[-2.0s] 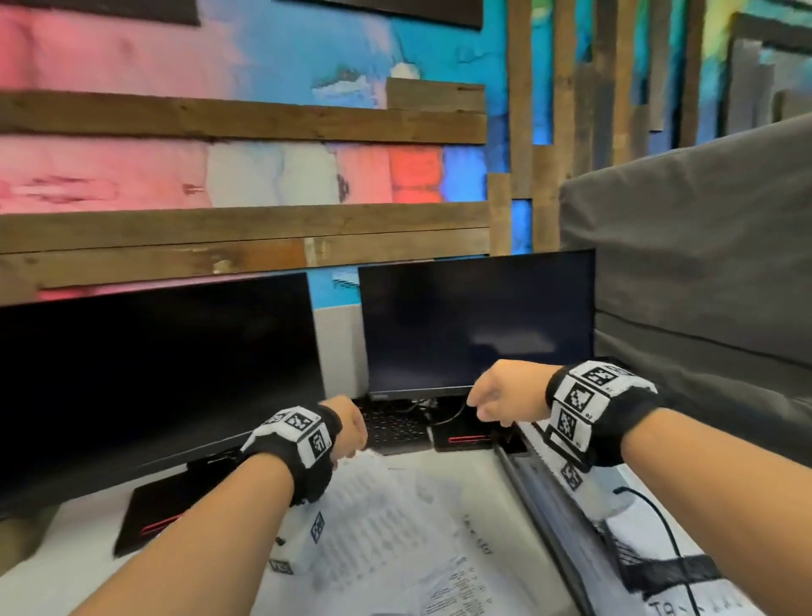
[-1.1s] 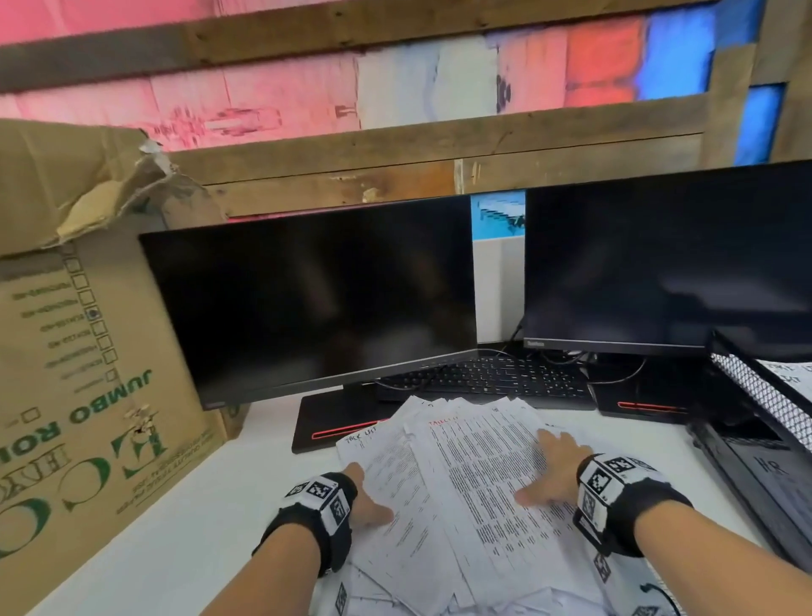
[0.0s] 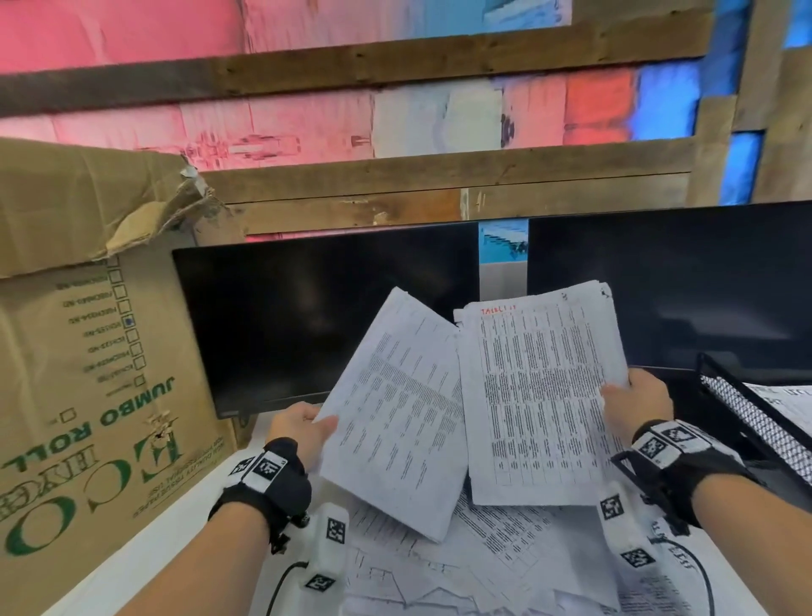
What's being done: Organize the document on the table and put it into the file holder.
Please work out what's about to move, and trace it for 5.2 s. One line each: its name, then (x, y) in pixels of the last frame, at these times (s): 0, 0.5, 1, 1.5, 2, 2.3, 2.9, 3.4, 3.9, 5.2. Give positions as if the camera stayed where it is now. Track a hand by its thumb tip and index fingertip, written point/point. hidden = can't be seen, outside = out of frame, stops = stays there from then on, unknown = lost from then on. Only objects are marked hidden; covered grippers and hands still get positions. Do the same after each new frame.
printed paper stack with red TASKLIST heading: (539, 396) (551, 388) (572, 372) (576, 371) (538, 370) (508, 390) (500, 404) (552, 406) (561, 419) (545, 409)
printed sheet marked H.R. in the top right corner: (400, 409) (409, 398) (426, 379) (425, 361) (417, 367) (407, 342) (403, 362) (473, 462) (483, 469) hidden
printed sheet with large black TASK LIST heading: (507, 540) (507, 540) (507, 540) (507, 540) (507, 540) (507, 540) (507, 540) (507, 540) (484, 477) hidden
left hand: (332, 416)/(331, 420) (341, 404)/(347, 412) (351, 395)/(360, 399) (356, 394)/(368, 395) (376, 400)/(385, 397) (393, 392)/(402, 389) (422, 396)/(424, 383) (434, 476)/(423, 472) (432, 494)/(406, 470) (459, 352)/(472, 359)
right hand: (614, 385)/(610, 386) (625, 383)/(621, 380) (648, 371)/(645, 372) (647, 380)/(635, 376) (604, 368)/(590, 357) (569, 379)/(560, 368) (553, 408)/(545, 392) (608, 402)/(603, 395) (617, 414)/(610, 405) (606, 405)/(604, 392)

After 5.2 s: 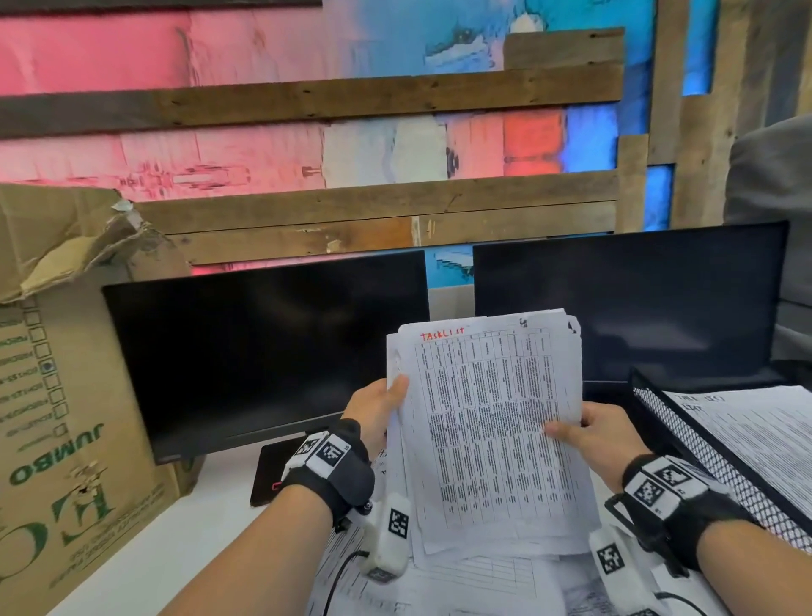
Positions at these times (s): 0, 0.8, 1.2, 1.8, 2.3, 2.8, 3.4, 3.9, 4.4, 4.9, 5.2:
printed paper stack with red TASKLIST heading: (488, 432) (494, 455) (487, 424) (491, 450) (483, 441) (482, 444) (477, 419) (500, 415) (628, 408) (619, 412) (603, 415)
printed sheet marked H.R. in the top right corner: hidden (509, 352) (491, 357) (465, 364) (463, 348) (474, 356) hidden hidden hidden hidden hidden
printed sheet with large black TASK LIST heading: hidden hidden hidden (419, 328) (411, 329) (393, 330) hidden hidden hidden hidden hidden
left hand: (405, 380)/(418, 386) (415, 420)/(421, 410) (398, 388)/(409, 391) (386, 391)/(398, 392) (377, 391)/(381, 397) (364, 375)/(370, 379) (370, 371)/(413, 389) (428, 385)/(434, 370) (538, 352)/(532, 362) (527, 363)/(528, 364) (516, 371)/(522, 367)
right hand: (545, 424)/(543, 411) (550, 450)/(546, 424) (543, 423)/(540, 406) (539, 431)/(533, 416) (539, 433)/(534, 416) (538, 435)/(536, 417) (523, 422)/(525, 413) (566, 413)/(560, 401) (723, 404)/(705, 397) (701, 415)/(679, 402) (691, 425)/(675, 424)

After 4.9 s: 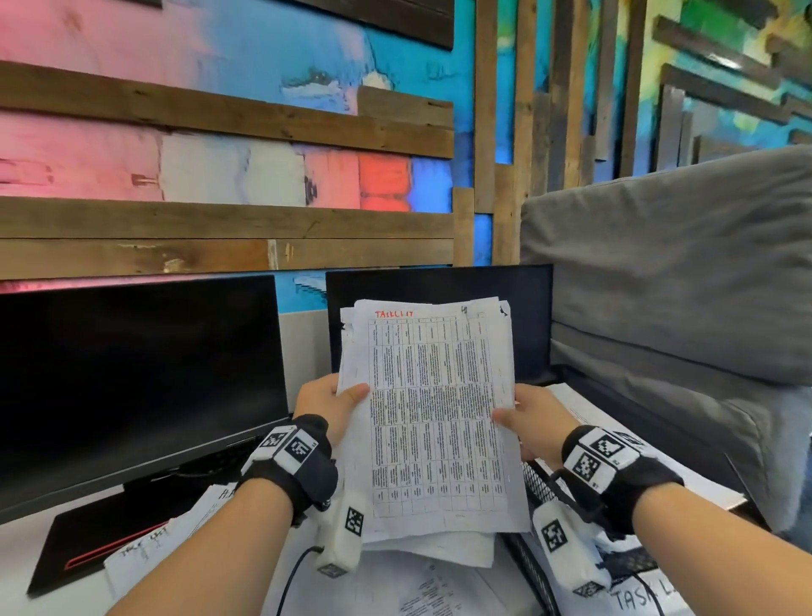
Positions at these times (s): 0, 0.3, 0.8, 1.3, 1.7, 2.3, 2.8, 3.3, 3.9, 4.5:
printed paper stack with red TASKLIST heading: (434, 417) (421, 420) (439, 426) (445, 419) (441, 431) (427, 429) (525, 394) (572, 440) (543, 439) (543, 439)
printed sheet marked H.R. in the top right corner: hidden hidden hidden hidden hidden hidden (409, 421) (430, 402) (461, 404) (447, 418)
printed sheet with large black TASK LIST heading: hidden hidden hidden hidden hidden hidden hidden hidden (467, 296) (434, 306)
left hand: (363, 381)/(365, 382) (353, 389)/(359, 385) (374, 388)/(374, 376) (376, 392)/(385, 375) (370, 369)/(382, 362) (363, 381)/(364, 371) (372, 372)/(369, 372) (374, 357)/(372, 363) (405, 362)/(399, 355) (391, 382)/(383, 373)
right hand: (491, 411)/(478, 403) (484, 420)/(474, 421) (490, 409)/(481, 399) (480, 416)/(478, 391) (477, 416)/(464, 392) (478, 406)/(470, 399) (576, 356)/(580, 363) (615, 409)/(611, 397) (521, 370)/(521, 359) (508, 358)/(509, 355)

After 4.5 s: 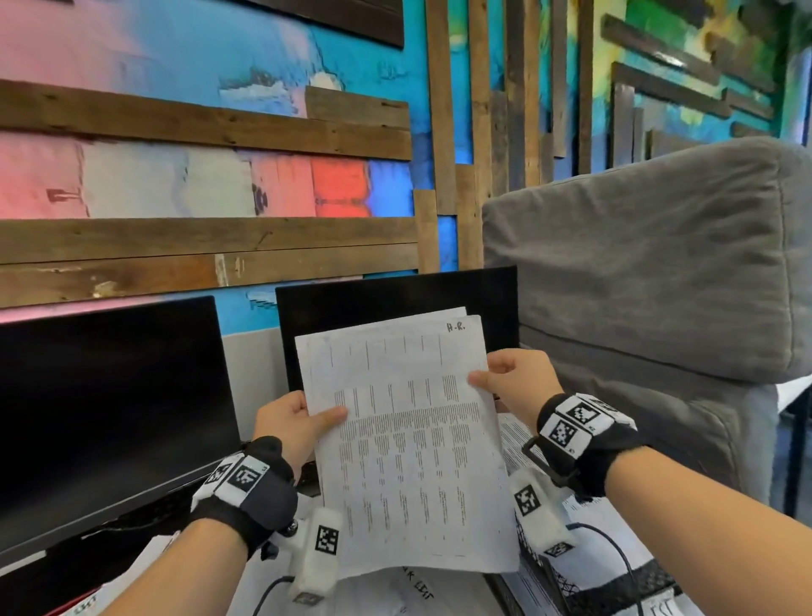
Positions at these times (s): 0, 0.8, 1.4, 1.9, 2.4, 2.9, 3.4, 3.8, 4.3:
printed sheet marked H.R. in the top right corner: (409, 447) (390, 461) (403, 479) (387, 426) (445, 422) (400, 477) (378, 562) (435, 605) (452, 597)
printed sheet with large black TASK LIST heading: (387, 324) (368, 341) (365, 342) (467, 322) (551, 373) (537, 455) (512, 440) stops
left hand: (344, 411)/(336, 402) (295, 402)/(309, 402) (302, 405)/(298, 395) (325, 405)/(324, 401) (390, 401)/(383, 393) (340, 449)/(345, 447) (312, 507)/(316, 498) (379, 537)/(375, 514) (391, 523)/(394, 508)
right hand: (470, 374)/(471, 371) (458, 380)/(452, 372) (452, 388)/(451, 389) (453, 356)/(454, 346) (590, 362)/(577, 357) (577, 458)/(564, 415) (534, 513)/(528, 493) (530, 512)/(525, 497) (534, 488)/(532, 487)

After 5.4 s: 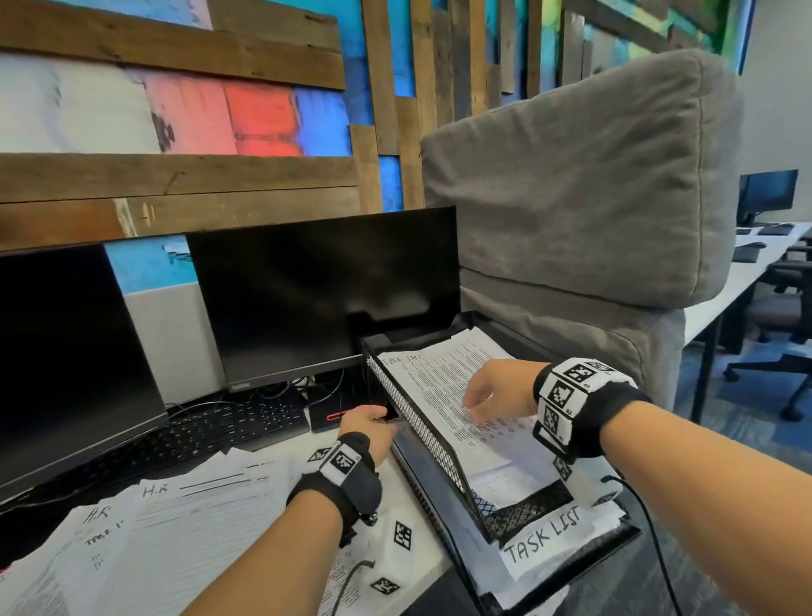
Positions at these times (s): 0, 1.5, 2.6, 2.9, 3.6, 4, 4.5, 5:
blank table forms headed H.R: (197, 533) (187, 560) (155, 460) (196, 455) (192, 437) (128, 445) (155, 478) (173, 475)
printed table sheet with small black TASK LIST heading: hidden hidden hidden hidden (168, 306) (142, 281) (59, 377) (64, 374)
left hand: (393, 428)/(388, 412) (122, 567)/(81, 568) (40, 560)/(31, 523) outside outside outside outside/(12, 469) (48, 476)/(66, 480)
right hand: (470, 412)/(464, 407) (228, 547)/(220, 516) (246, 421)/(234, 418) (271, 417)/(266, 421) (272, 398)/(262, 396) (232, 381)/(226, 388) (241, 422)/(233, 414) (239, 437)/(229, 421)

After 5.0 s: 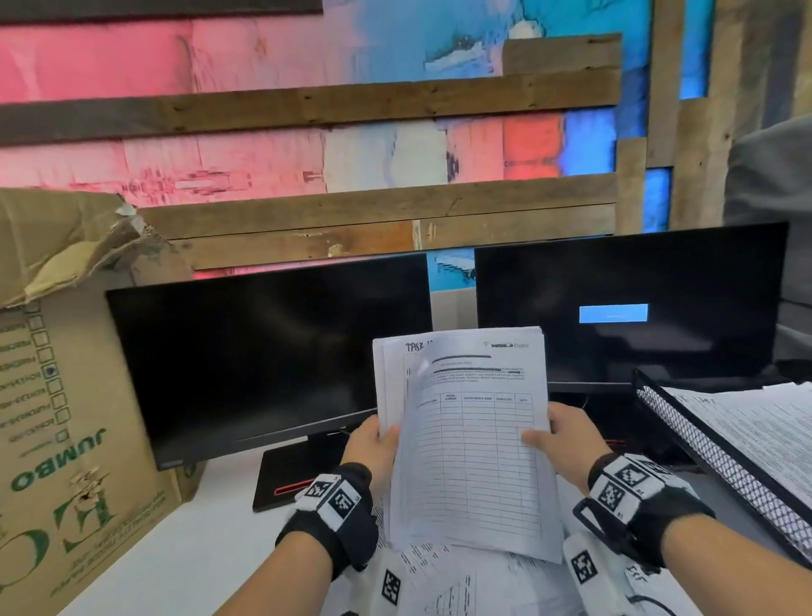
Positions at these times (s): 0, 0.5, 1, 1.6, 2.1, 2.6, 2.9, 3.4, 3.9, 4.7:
blank table forms headed H.R: (476, 447) (565, 420) (633, 449) (591, 441) (581, 432) (546, 473) (604, 520) (602, 544) (708, 587) hidden
printed table sheet with small black TASK LIST heading: (412, 347) (464, 345) (521, 347) (610, 359) (704, 371) (734, 417) (736, 376) (762, 392) (789, 384) outside
left hand: (403, 417)/(406, 424) (494, 382)/(455, 350) (554, 392)/(561, 395) (499, 390)/(512, 393) (499, 389)/(505, 396) (474, 415)/(480, 428) (525, 436)/(528, 456) (523, 435)/(508, 438) (606, 470)/(595, 475) (659, 448)/(675, 464)
right hand: (525, 432)/(514, 415) (636, 386)/(620, 370) (714, 410)/(697, 396) (666, 427)/(658, 401) (702, 423)/(693, 408) (764, 376)/(761, 365) outside/(804, 318) outside outside outside

